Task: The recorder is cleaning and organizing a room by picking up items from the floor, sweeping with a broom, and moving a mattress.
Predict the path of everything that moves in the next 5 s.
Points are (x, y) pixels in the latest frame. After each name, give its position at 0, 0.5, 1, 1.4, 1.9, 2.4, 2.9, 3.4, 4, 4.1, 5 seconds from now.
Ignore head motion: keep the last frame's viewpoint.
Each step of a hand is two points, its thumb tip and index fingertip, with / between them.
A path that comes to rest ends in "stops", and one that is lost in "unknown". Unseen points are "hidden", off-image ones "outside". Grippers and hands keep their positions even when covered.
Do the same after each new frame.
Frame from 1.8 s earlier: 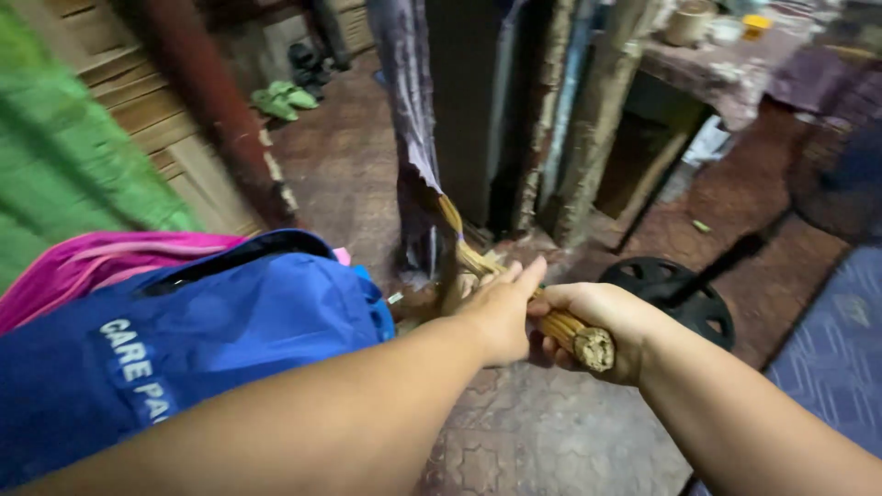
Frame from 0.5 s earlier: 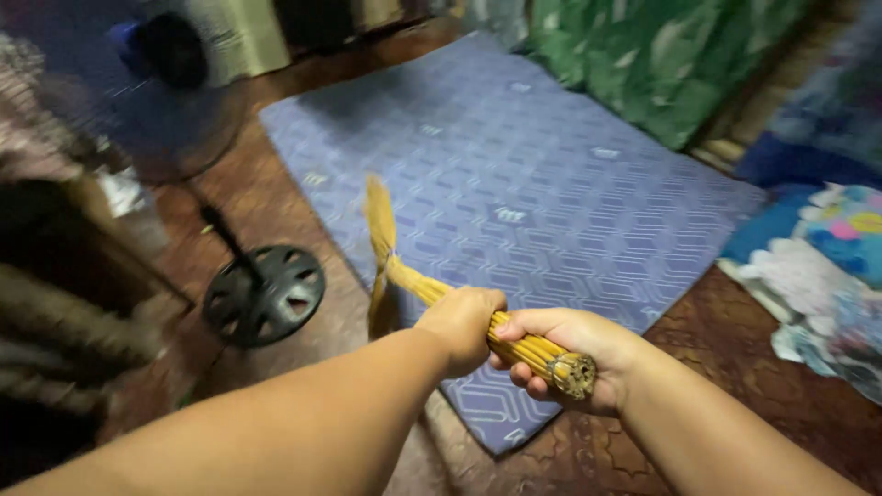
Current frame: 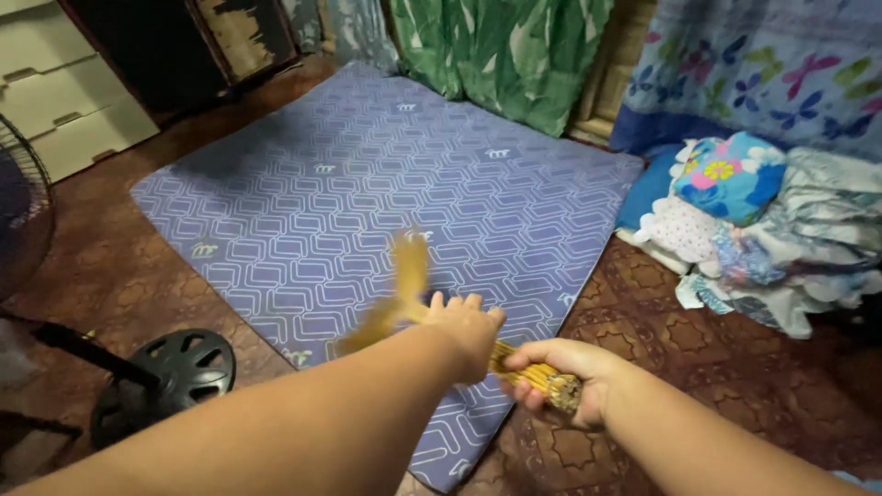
yellow straw broom: (418, 311) (586, 252) (560, 175) (641, 110) (626, 198) (498, 223) (644, 120) (498, 228) (534, 125) (544, 125) (544, 140)
left hand: (474, 369)/(495, 321) (502, 340)/(515, 314) (567, 300)/(563, 267) (549, 205)/(532, 157) (555, 199)/(517, 163) (558, 196)/(519, 166) (562, 202)/(529, 165) (559, 203)/(509, 183) (549, 204)/(503, 185) (548, 209)/(504, 190) (500, 231)/(474, 209)
right hand: (511, 362)/(504, 370) (584, 285)/(589, 286) (644, 242)/(616, 227) (683, 188)/(688, 148) (648, 222)/(642, 220) (646, 214)/(595, 225) (644, 162)/(651, 166) (579, 204)/(565, 214) (592, 154)/(573, 152) (597, 152)/(585, 155) (588, 193)/(578, 189)

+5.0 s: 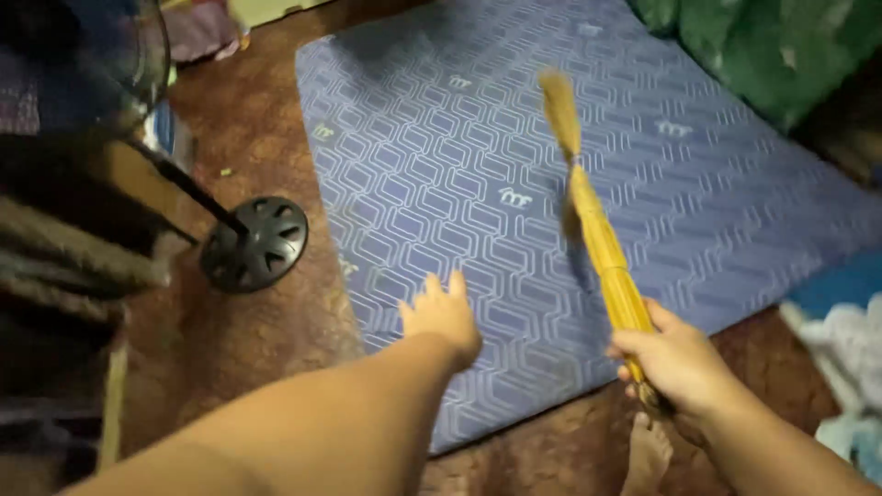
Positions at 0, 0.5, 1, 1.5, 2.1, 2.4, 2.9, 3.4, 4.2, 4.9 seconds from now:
yellow straw broom: (593, 220) (620, 262) (579, 288) (643, 301) (737, 436) (797, 443) outside outside outside (603, 278)
blue patterned foam mattress: (537, 172) (537, 172) (491, 191) (516, 165) (579, 125) (562, 159) (592, 133) (662, 86) (651, 138) (662, 124)
left hand: (453, 325)/(442, 275) (419, 351)/(411, 305) (402, 329)/(382, 333) (425, 213)/(422, 227) (522, 81)/(525, 97) (673, 129)/(655, 144) (780, 176)/(735, 178) (819, 236)/(801, 233) (722, 254)/(702, 240) (598, 280)/(586, 275)
right hand: (605, 337)/(604, 315) (558, 351)/(569, 361) (514, 346)/(517, 348) (577, 371)/(580, 373) (675, 475)/(676, 480) outside outside outside (841, 354)/(838, 366) (624, 306)/(627, 315)

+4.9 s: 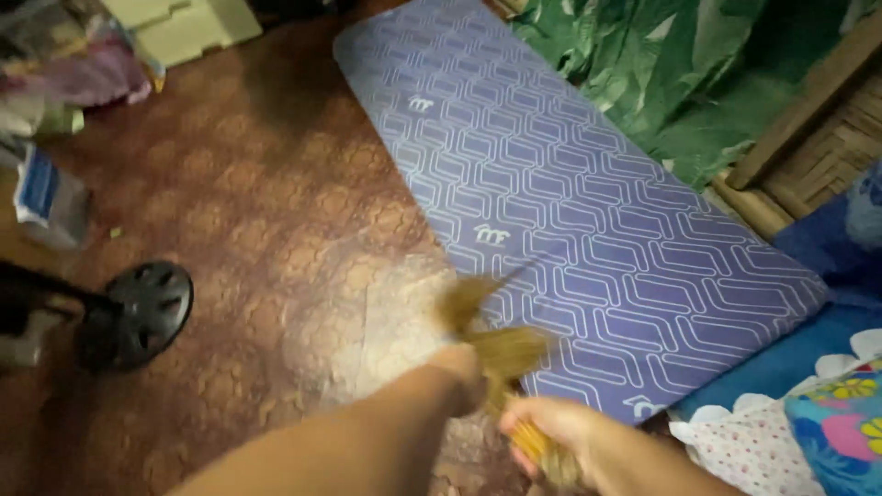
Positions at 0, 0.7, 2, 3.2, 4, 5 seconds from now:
yellow straw broom: (499, 379) (574, 325) (391, 156) (452, 24) outside outside
left hand: (490, 387)/(479, 376) (386, 347)/(366, 305) (380, 155)/(350, 116) (341, 110)/(323, 90) (336, 45)/(313, 30) (287, 3)/outside
right hand: (524, 416)/(529, 425) (569, 347)/(573, 353) (431, 172)/(432, 182) (456, 62)/(462, 69) outside/(409, 7) outside

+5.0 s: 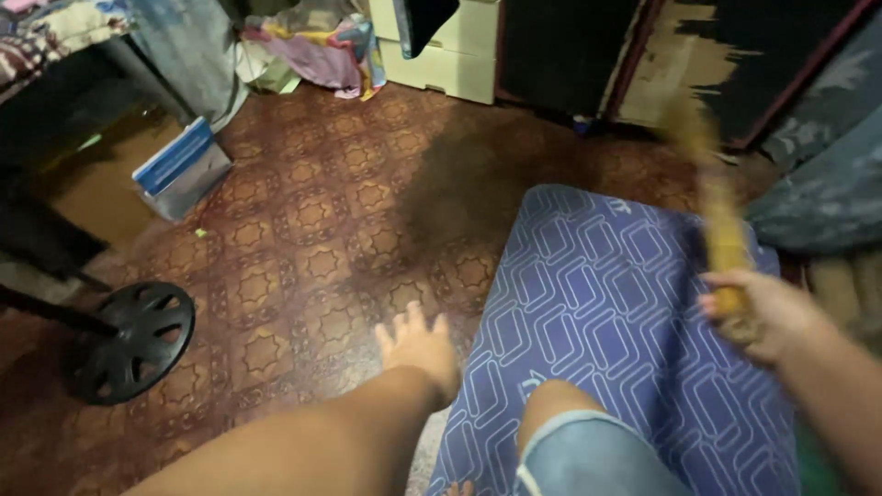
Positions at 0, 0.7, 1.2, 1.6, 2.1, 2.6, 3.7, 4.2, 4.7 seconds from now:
yellow straw broom: (719, 220) (575, 244) (456, 244) (430, 210) (184, 389) (219, 430) outside outside outside
left hand: (443, 370)/(442, 311) (534, 285)/(507, 248) (460, 347)/(445, 340) (377, 443)/(352, 460) outside outside outside outside outside
right hand: (722, 284)/(723, 290) (570, 253)/(578, 258) (523, 291)/(506, 279) (442, 238)/(450, 240) (218, 340)/(228, 348) (208, 390)/(220, 388) outside outside outside

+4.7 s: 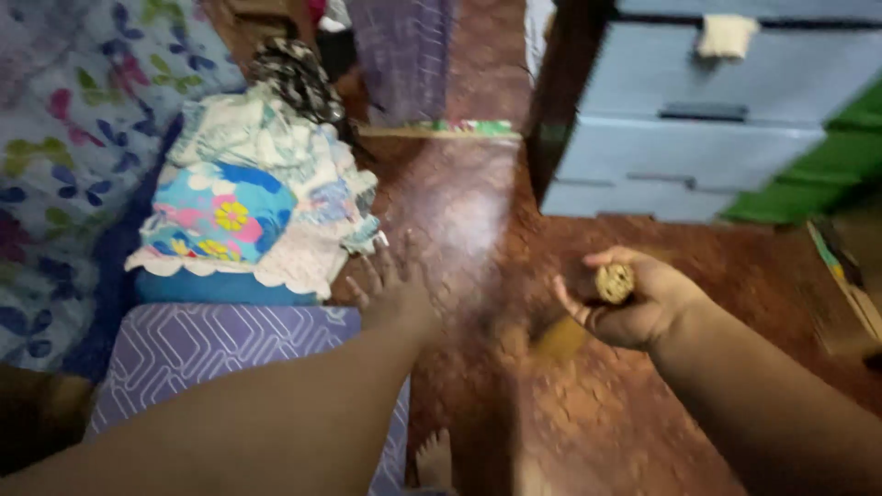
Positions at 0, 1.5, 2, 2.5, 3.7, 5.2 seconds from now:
yellow straw broom: (586, 310) outside outside outside (223, 83) (596, 326)
blue patterned foam mattress: (227, 365) (238, 353) (288, 301) (432, 282) (545, 297) (545, 297)
left hand: (448, 314)/(407, 228) (436, 217)/(426, 222) (334, 113)/(297, 98) (193, 247)/(121, 338) (379, 418)/outside (461, 392)/(444, 426)
right hand: (595, 257)/(585, 266) (412, 32)/outside outside outside (405, 159)/(337, 136) (553, 242)/(544, 262)

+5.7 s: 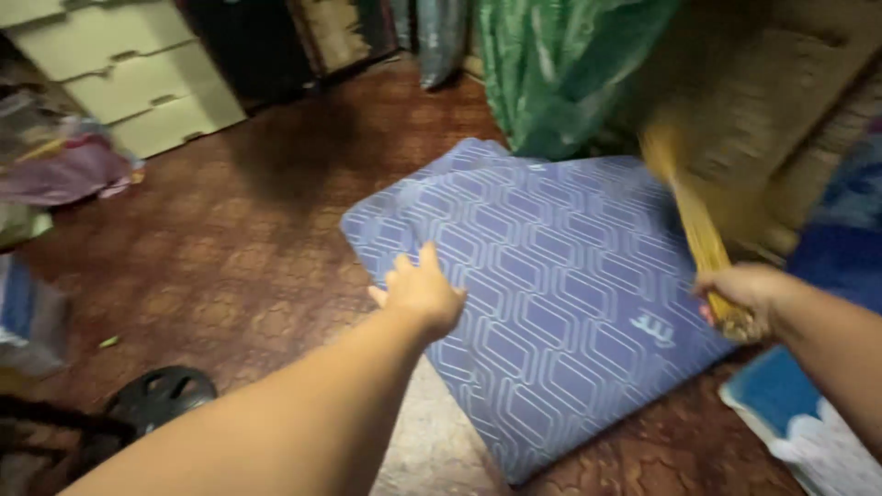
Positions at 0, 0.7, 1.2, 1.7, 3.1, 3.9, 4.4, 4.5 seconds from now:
yellow straw broom: (696, 227) (574, 196) (490, 282) (508, 195) (466, 212) (414, 262) (519, 232) (521, 236)
blue patterned foam mattress: (551, 289) (551, 289) (551, 289) (551, 289) (435, 237) (367, 350) (447, 313) (451, 306)
left hand: (460, 287)/(420, 241) (440, 260)/(398, 236) (458, 265)/(417, 246) (439, 269)/(399, 259) (370, 281)/(364, 313) (268, 461)/outside (283, 460)/outside (316, 425)/(251, 449)
right hand: (686, 287)/(692, 280) (647, 291)/(640, 268) (550, 330)/(538, 309) (570, 253)/(569, 262) (524, 293)/(529, 297) (469, 330)/(468, 324) (563, 329)/(564, 321) (560, 327)/(563, 321)

